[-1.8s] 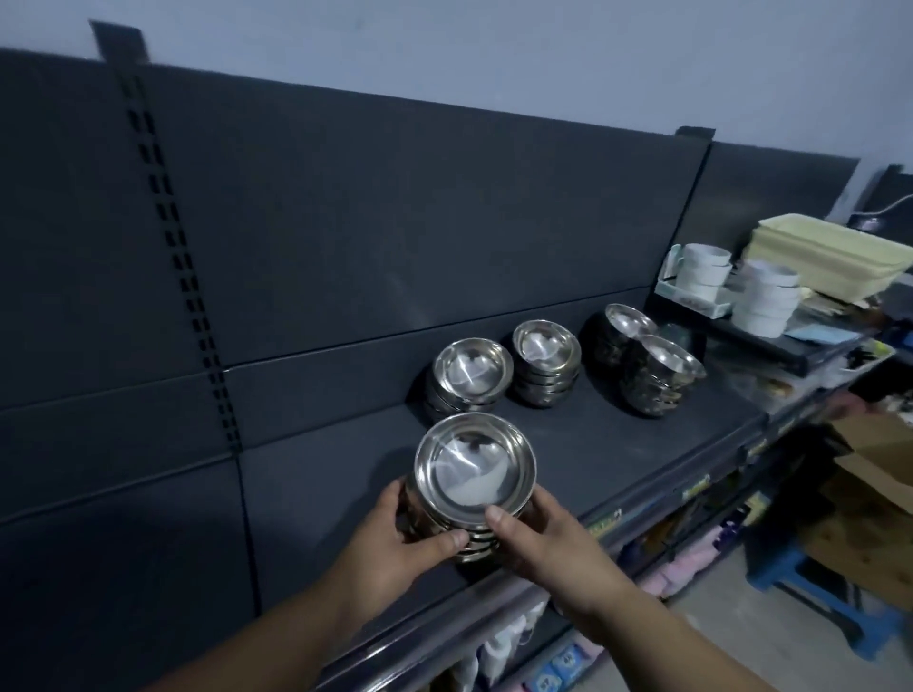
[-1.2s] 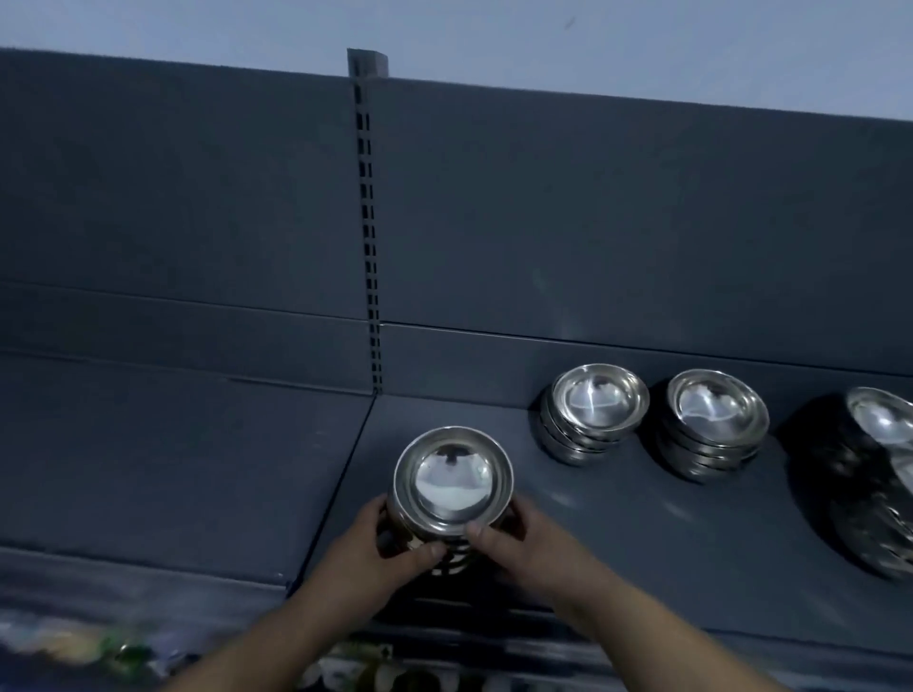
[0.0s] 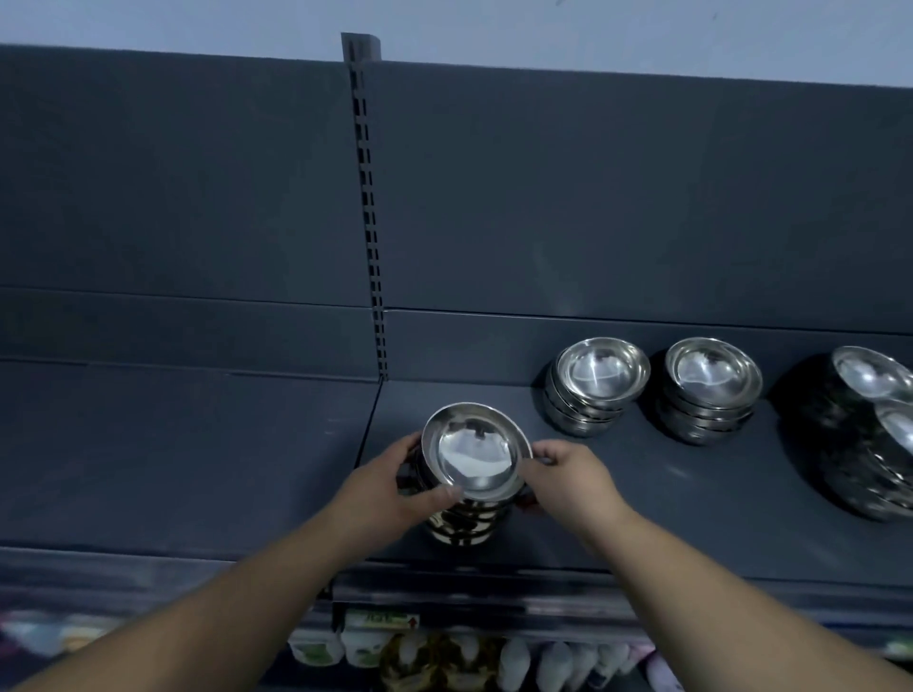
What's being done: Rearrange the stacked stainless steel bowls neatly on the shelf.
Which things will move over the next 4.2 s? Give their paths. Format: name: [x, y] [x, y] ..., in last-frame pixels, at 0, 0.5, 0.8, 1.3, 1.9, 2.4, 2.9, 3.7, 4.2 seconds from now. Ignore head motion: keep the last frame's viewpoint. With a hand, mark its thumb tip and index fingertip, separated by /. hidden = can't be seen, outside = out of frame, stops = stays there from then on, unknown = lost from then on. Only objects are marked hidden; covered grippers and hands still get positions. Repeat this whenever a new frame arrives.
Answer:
stack of stainless steel bowls: [472, 471] [468, 474] [470, 467] [465, 472] [465, 470] [447, 466] [430, 460] stops
left hand: [463, 492]/[434, 431] [455, 534]/[429, 441] [454, 539]/[428, 450] [457, 517]/[426, 428] [457, 506]/[432, 427] [434, 538]/[405, 441] [421, 533]/[380, 429] [412, 504]/[386, 416] [414, 481]/[377, 396]
right hand: [516, 469]/[507, 471] [508, 471]/[502, 474] [510, 469]/[505, 473] [498, 457]/[498, 441] [488, 531]/[500, 432] [464, 533]/[480, 457] [439, 533]/[465, 448] [449, 499]/[471, 431] [461, 505]/[496, 440]

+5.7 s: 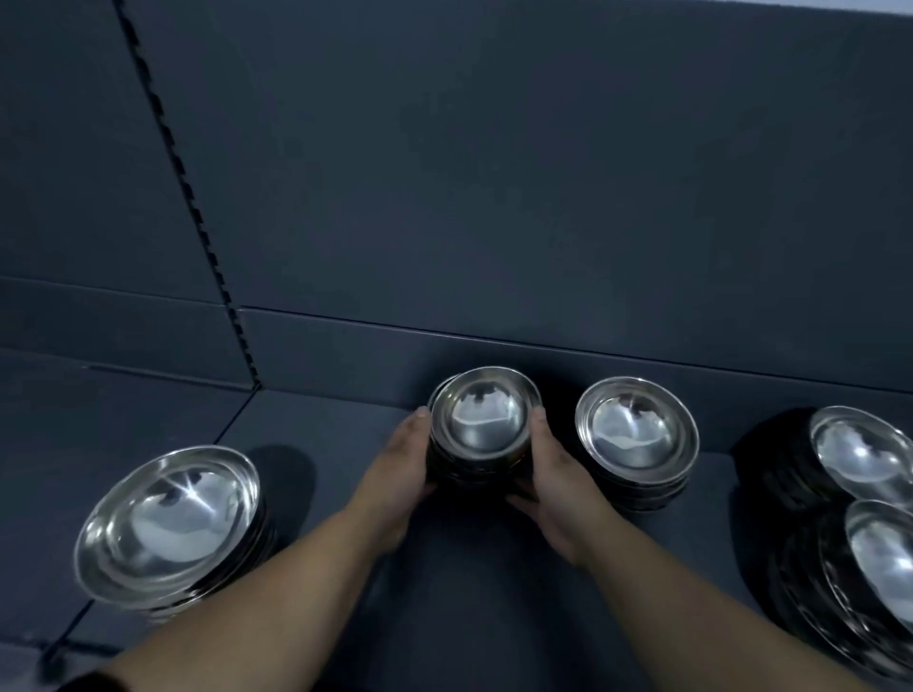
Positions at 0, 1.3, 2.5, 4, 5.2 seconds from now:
stack of stainless steel bowls: [482, 425] [452, 591] [449, 591] [446, 577] [440, 583]
left hand: [429, 406]/[438, 405] [382, 584]/[383, 548] [376, 569]/[383, 544] [366, 550]/[391, 535] [420, 676]/[369, 503]
right hand: [527, 405]/[497, 415] [519, 568]/[484, 562] [513, 566]/[500, 567] [524, 565]/[531, 625] outside/[510, 527]

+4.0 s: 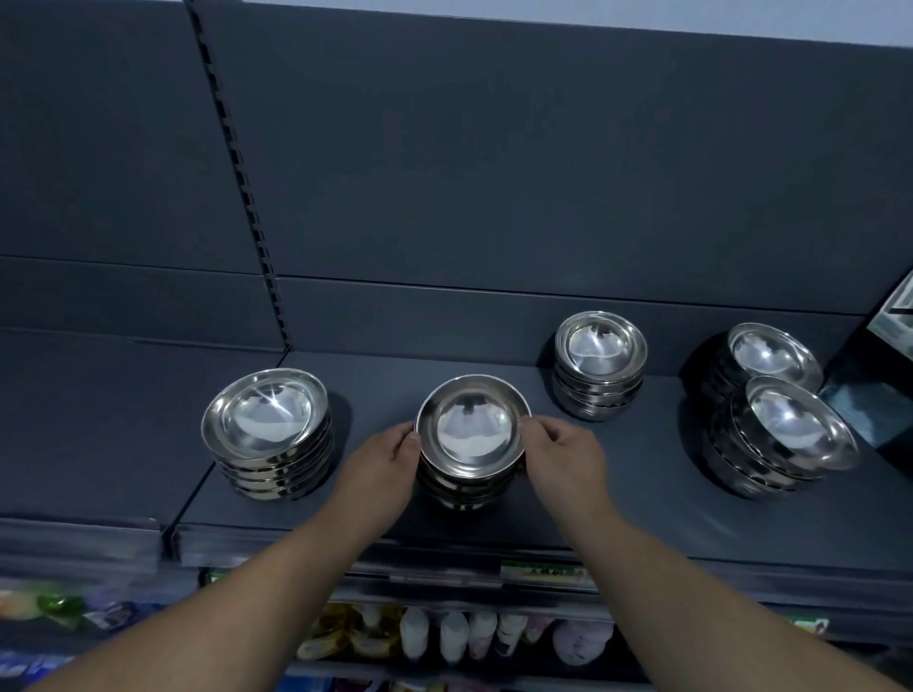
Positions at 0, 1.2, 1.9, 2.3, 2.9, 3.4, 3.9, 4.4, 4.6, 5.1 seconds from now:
stack of stainless steel bowls: [472, 438] [469, 439] [451, 431] [450, 430] [444, 431] [441, 428] [436, 426] [439, 425] [435, 422] [428, 424]
left hand: [412, 427]/[426, 423] [466, 477]/[410, 397] [472, 485]/[417, 359] [470, 478]/[419, 360] [387, 429]/[379, 399] [401, 426]/[393, 393] [406, 423]/[390, 387] [423, 484]/[392, 415] [417, 481]/[389, 415] [425, 521]/[403, 483]
right hand: [526, 426]/[534, 460] [478, 502]/[513, 413] [459, 495]/[484, 423] [461, 498]/[479, 427] [489, 429]/[493, 400] [474, 430]/[482, 395] [464, 435]/[476, 396] [454, 479]/[483, 424] [449, 476]/[480, 422] [488, 500]/[520, 448]

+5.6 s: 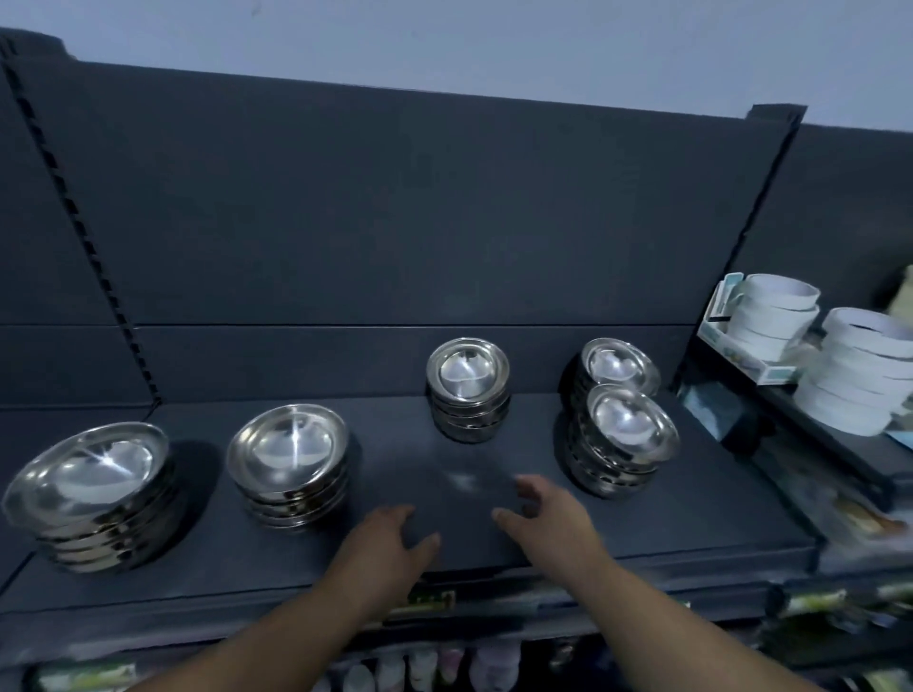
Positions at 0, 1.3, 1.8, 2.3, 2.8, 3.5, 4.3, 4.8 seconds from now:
stack of stainless steel bowls: [468, 385] [471, 380] [465, 412] [463, 450] [451, 452] stops
left hand: [441, 529]/[415, 497] [441, 375]/[444, 370] [443, 412]/[446, 406] [438, 450]/[440, 440] [463, 524]/[431, 451] [449, 525]/[415, 431] [457, 492]/[417, 434] [452, 520]/[417, 435]
right hand: [490, 511]/[511, 479] [492, 366]/[501, 370] [489, 413]/[491, 404] [492, 456]/[494, 444] [483, 516]/[479, 432] [478, 515]/[484, 434] [481, 494]/[487, 422] [483, 509]/[488, 427]

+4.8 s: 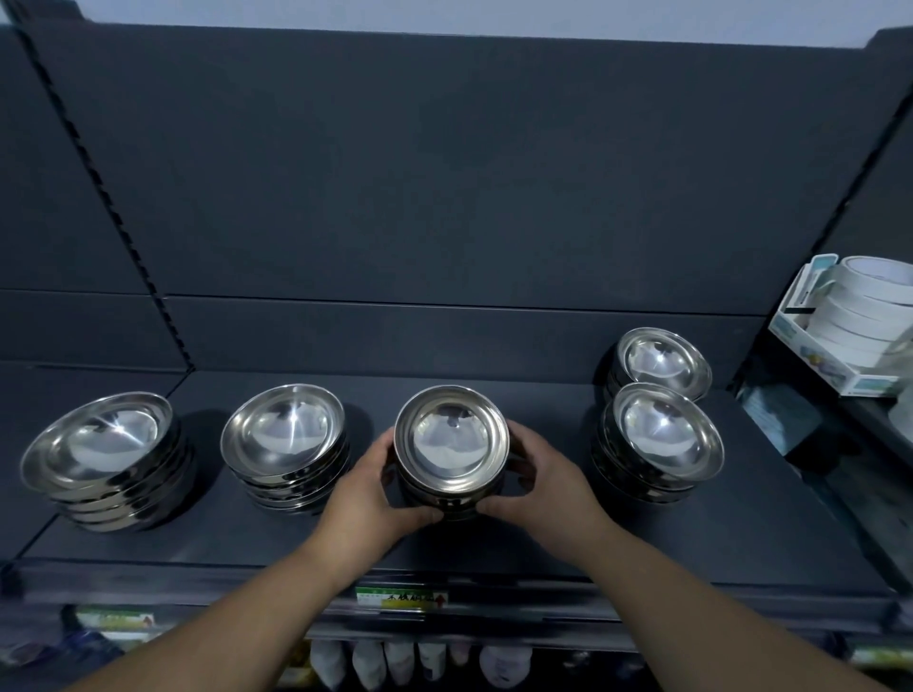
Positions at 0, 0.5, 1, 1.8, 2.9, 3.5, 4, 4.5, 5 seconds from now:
left hand: [443, 521]/[413, 426] [447, 484]/[405, 404] [450, 505]/[403, 398] [447, 514]/[410, 421] [447, 507]/[406, 402] [438, 525]/[409, 446] [435, 520]/[406, 448] [484, 600]/[485, 547] [632, 457]/[579, 409]
right hand: [478, 513]/[492, 424] [475, 466]/[483, 418] [479, 442]/[488, 408] [465, 510]/[494, 419] [472, 501]/[494, 420] [473, 519]/[491, 453] [486, 523]/[501, 464] [555, 556]/[580, 511] [733, 483]/[728, 472]

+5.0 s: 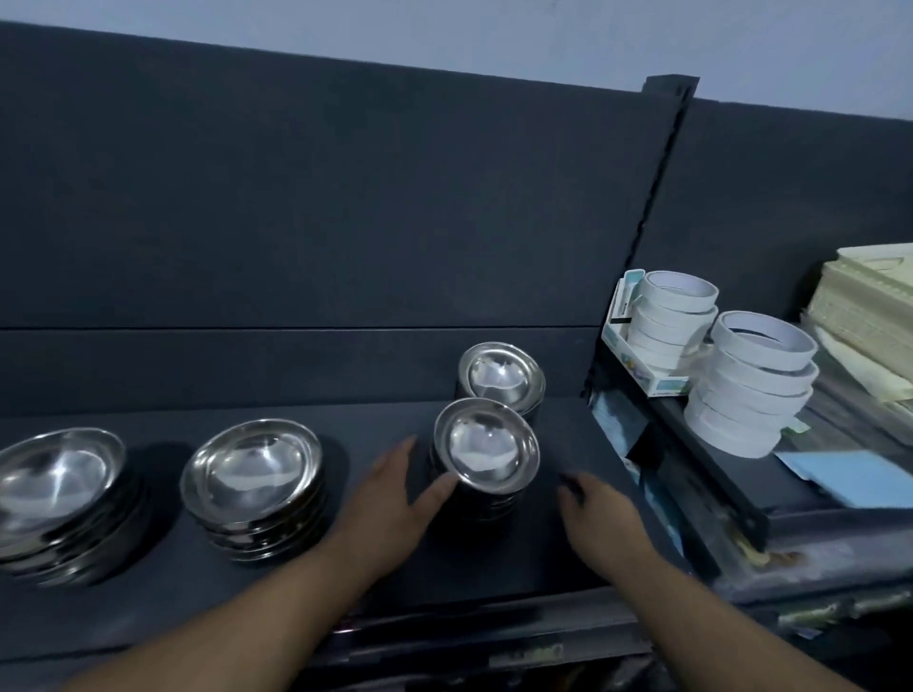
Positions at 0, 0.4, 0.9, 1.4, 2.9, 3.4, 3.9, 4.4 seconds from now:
stack of stainless steel bowls: [482, 458] [492, 452] [457, 478] [452, 479] [447, 480] [445, 469] [445, 479] [445, 478]
left hand: [454, 476]/[414, 430] [470, 449]/[440, 441] [430, 482]/[408, 461] [424, 469]/[415, 459] [440, 544]/[394, 432] [438, 533]/[396, 424] [437, 547]/[411, 444] [438, 542]/[411, 439]
right hand: [560, 488]/[561, 478] [526, 436]/[509, 442] [496, 458]/[471, 462] [485, 458]/[479, 472] [472, 534]/[472, 439] [476, 517]/[472, 431] [474, 532]/[471, 444] [474, 529]/[471, 449]

